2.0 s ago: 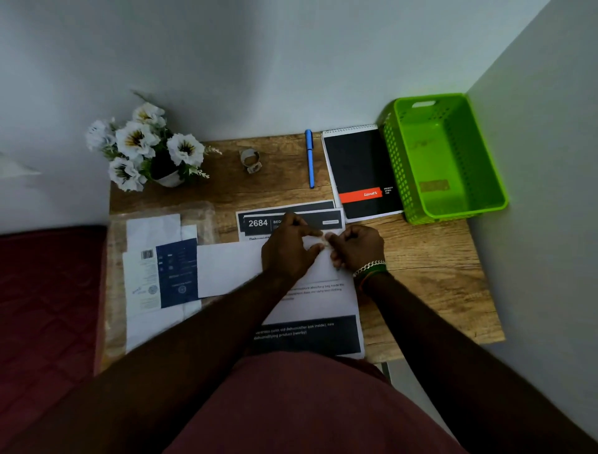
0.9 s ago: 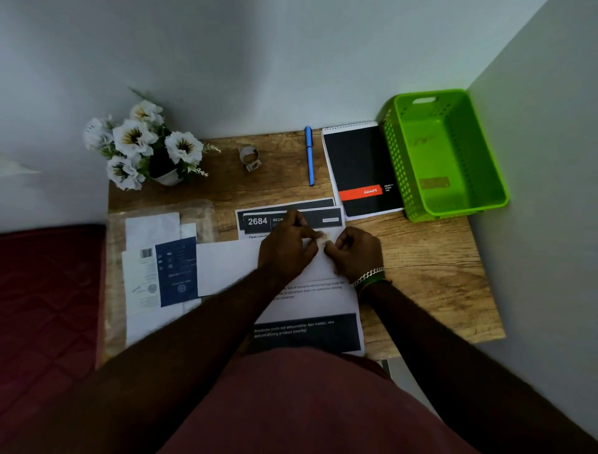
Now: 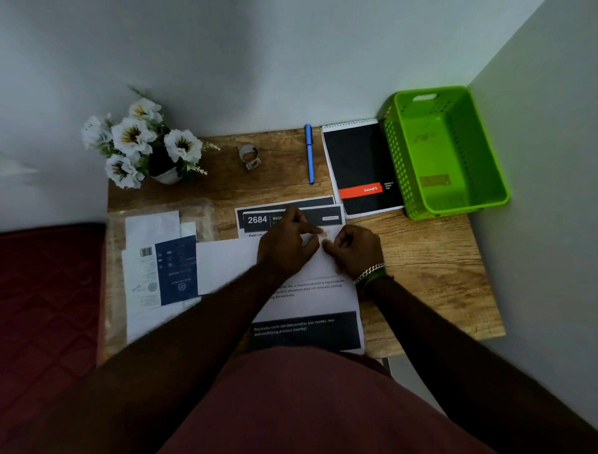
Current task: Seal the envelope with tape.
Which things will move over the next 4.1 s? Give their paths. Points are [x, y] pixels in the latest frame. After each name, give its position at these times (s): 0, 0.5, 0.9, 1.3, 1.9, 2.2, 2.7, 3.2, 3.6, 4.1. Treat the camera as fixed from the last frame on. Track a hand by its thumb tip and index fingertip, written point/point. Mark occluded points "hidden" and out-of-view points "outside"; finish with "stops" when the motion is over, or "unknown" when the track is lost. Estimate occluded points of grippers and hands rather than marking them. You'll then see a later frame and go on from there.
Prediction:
white envelope with stamp: [257, 261] [258, 261] [258, 261] [258, 260] [257, 259] [256, 259] [259, 258] [275, 254] [272, 253] [323, 218]
left hand: [320, 239]/[319, 230] [327, 243]/[320, 229] [323, 242]/[321, 228] [309, 236]/[313, 227] [306, 236]/[309, 217] [305, 235]/[310, 220] [306, 236]/[312, 222] [285, 244]/[281, 221] [215, 263]/[195, 245] [273, 187]/[268, 182]
right hand: [324, 241]/[336, 246] [328, 228]/[337, 247] [331, 244]/[339, 253] [324, 228]/[335, 249] [323, 229]/[331, 248] [329, 232]/[337, 250] [322, 242]/[336, 255] [332, 234]/[342, 252] [325, 260]/[334, 249] [397, 260]/[403, 260]

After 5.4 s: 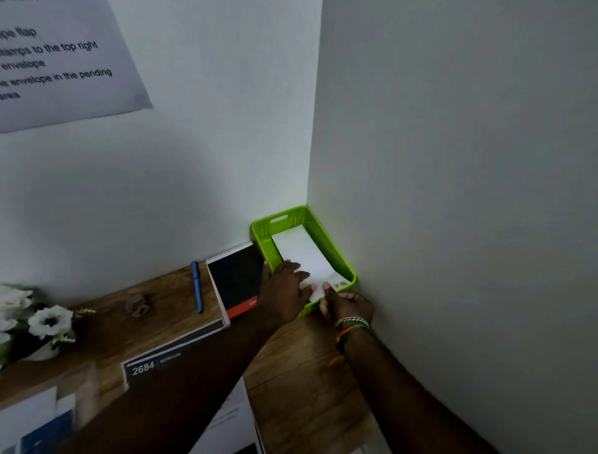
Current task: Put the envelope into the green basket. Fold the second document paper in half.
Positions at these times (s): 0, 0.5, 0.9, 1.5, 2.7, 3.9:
white envelope with stamp: [307, 261] [323, 254] stops
printed document sheet numbered 2684: [213, 417] [213, 417] [200, 419] [191, 421] [189, 441] [184, 428]
left hand: [314, 285]/[309, 272] [236, 322]/[240, 304] [155, 409]/[127, 359] [150, 411]/[130, 343] [168, 393]/[162, 377] [140, 407]/[129, 407]
right hand: [323, 285]/[330, 295] [280, 327]/[293, 338] [201, 374]/[205, 343] [205, 356]/[200, 340] [179, 378]/[178, 383] [221, 368]/[221, 366]

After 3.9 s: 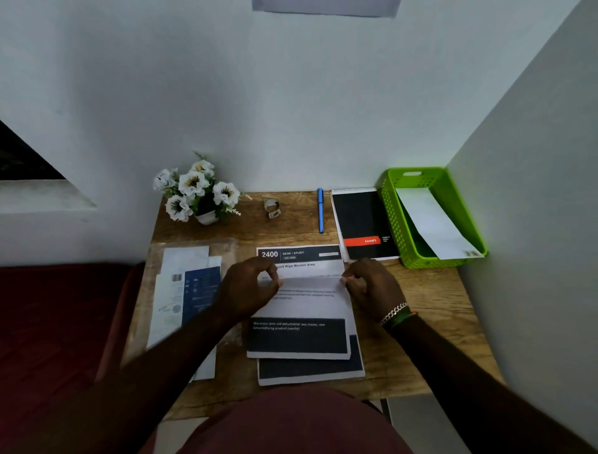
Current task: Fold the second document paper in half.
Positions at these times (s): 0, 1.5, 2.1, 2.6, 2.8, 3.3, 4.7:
printed document sheet numbered 2684: [301, 314] [306, 309] [308, 292] [310, 299] [311, 300] [306, 304] [310, 297]
left hand: [282, 283]/[276, 278] [275, 278]/[271, 283] [277, 277]/[275, 277] [278, 319]/[276, 303] [291, 322]/[282, 301] [291, 326]/[293, 295] [282, 275]/[280, 279]
right hand: [347, 280]/[348, 278] [321, 282]/[322, 282] [342, 275]/[344, 275] [350, 313]/[345, 304] [344, 319]/[341, 305] [317, 289]/[317, 282] [346, 281]/[347, 283]

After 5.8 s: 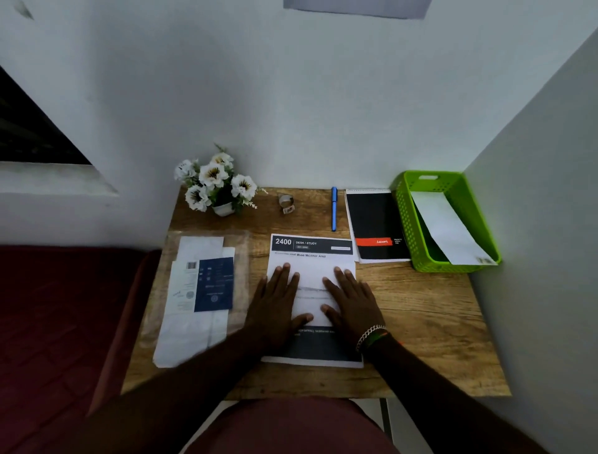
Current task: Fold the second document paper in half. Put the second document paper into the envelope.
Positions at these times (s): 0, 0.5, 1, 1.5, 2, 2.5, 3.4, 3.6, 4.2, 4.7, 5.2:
plain white envelope: [187, 312] [187, 312] [187, 312] [171, 311] [168, 315] [166, 320] [162, 325] [161, 339] [144, 354] [143, 328] [231, 287]
left hand: [311, 311]/[296, 270] [313, 297]/[306, 261] [218, 330]/[215, 311] [170, 365]/[152, 358] [172, 344]/[151, 345] [169, 351]/[144, 353] [175, 348]/[146, 357] [163, 367]/[148, 372] [131, 371]/[149, 365] [203, 319]/[91, 293] [278, 299]/[249, 221]
right hand: [324, 304]/[328, 275] [332, 287]/[332, 262] [268, 309]/[267, 307] [205, 355]/[196, 339] [196, 353]/[189, 341] [207, 345]/[188, 339] [208, 338]/[190, 335] [210, 336]/[193, 327] [181, 357]/[181, 351] [181, 288]/[196, 303] [294, 253]/[289, 247]

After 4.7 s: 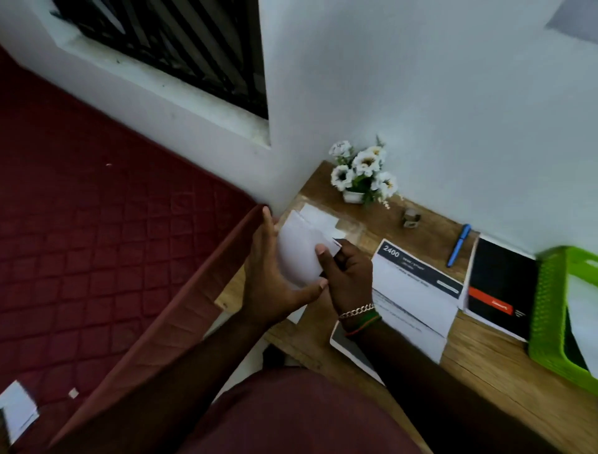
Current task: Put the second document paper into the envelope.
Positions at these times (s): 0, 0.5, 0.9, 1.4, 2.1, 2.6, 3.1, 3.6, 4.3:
plain white envelope: [299, 257] [358, 266] [399, 264] [403, 265] [402, 266] [398, 271] [392, 270] [394, 267] [389, 263]
left hand: [326, 277]/[262, 211] [385, 300]/[399, 218] [404, 306]/[464, 238] [404, 306]/[463, 238] [403, 308]/[462, 239] [397, 311]/[461, 245] [393, 310]/[454, 249] [395, 303]/[453, 241] [378, 292]/[436, 239]
right hand: [320, 243]/[323, 262] [426, 269]/[427, 260] [476, 284]/[474, 278] [467, 285]/[472, 277] [469, 282]/[472, 278] [447, 296]/[458, 289] [453, 292]/[457, 285] [436, 298]/[436, 281] [449, 303]/[446, 283]

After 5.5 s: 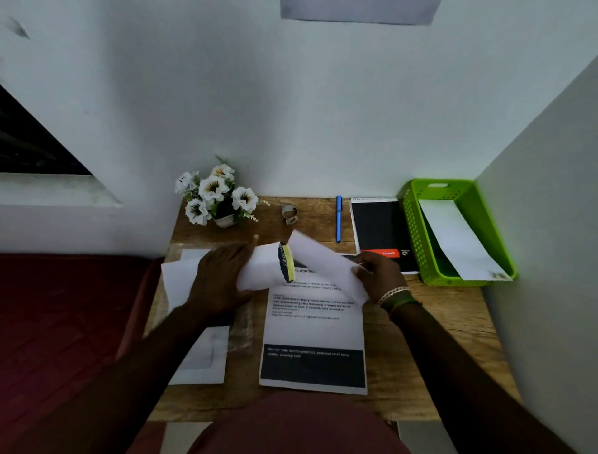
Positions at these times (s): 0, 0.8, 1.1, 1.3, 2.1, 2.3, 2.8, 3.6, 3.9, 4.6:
printed document sheet numbered 2684: [327, 267] [336, 277] [347, 286] [341, 288] [333, 278] hidden hidden hidden hidden hidden
plain white envelope: [229, 273] [228, 271] [236, 277] [246, 281] [262, 285] [264, 286] [267, 284] [293, 304] [295, 301] [311, 246]
left hand: [257, 298]/[252, 236] [261, 293]/[256, 231] [269, 302]/[273, 241] [280, 309]/[286, 247] [303, 307]/[297, 239] [304, 307]/[299, 240] [309, 299]/[295, 233] [311, 258]/[302, 231] [311, 237]/[309, 240] [308, 221]/[317, 220]
right hand: [354, 268]/[352, 264] [367, 272]/[360, 264] [372, 271]/[363, 264] [360, 273]/[353, 266] [341, 267]/[343, 260] [335, 259]/[332, 281] [340, 255]/[341, 256] [334, 262]/[332, 256] [329, 260]/[327, 251] [320, 249]/[318, 243]

